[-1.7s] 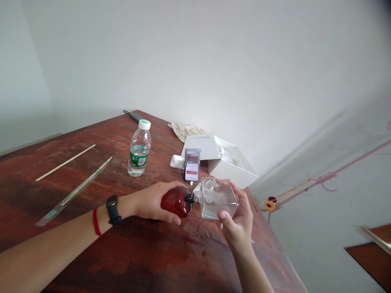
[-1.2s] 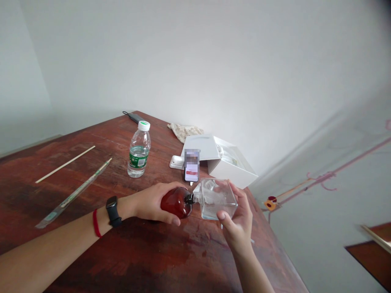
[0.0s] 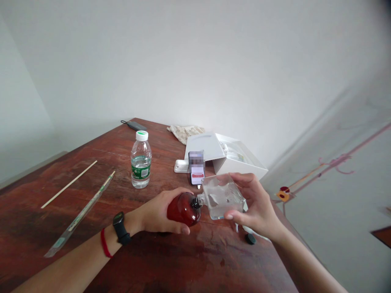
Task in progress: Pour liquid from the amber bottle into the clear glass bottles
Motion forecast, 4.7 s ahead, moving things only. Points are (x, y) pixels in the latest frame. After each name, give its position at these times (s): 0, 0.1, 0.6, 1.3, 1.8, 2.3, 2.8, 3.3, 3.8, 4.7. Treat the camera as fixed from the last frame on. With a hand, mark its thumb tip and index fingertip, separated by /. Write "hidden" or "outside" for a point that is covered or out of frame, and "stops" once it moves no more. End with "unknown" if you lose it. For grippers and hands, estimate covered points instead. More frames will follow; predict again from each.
amber bottle: (184, 209) (183, 209) (185, 207) (185, 211) (185, 211) (185, 211) (185, 212) (185, 212) (186, 212) (189, 218)
left hand: (191, 239)/(195, 198) (190, 237)/(195, 197) (194, 235)/(196, 194) (193, 244)/(197, 198) (194, 246)/(197, 201) (193, 244)/(198, 199) (193, 246)/(197, 200) (193, 247)/(198, 201) (193, 246)/(197, 201) (198, 256)/(200, 207)
right hand: (223, 215)/(229, 179) (223, 213)/(227, 176) (223, 214)/(227, 176) (226, 218)/(230, 180) (228, 222)/(232, 180) (226, 219)/(229, 177) (225, 217)/(230, 174) (226, 217)/(231, 175) (227, 217)/(230, 175) (233, 224)/(233, 176)

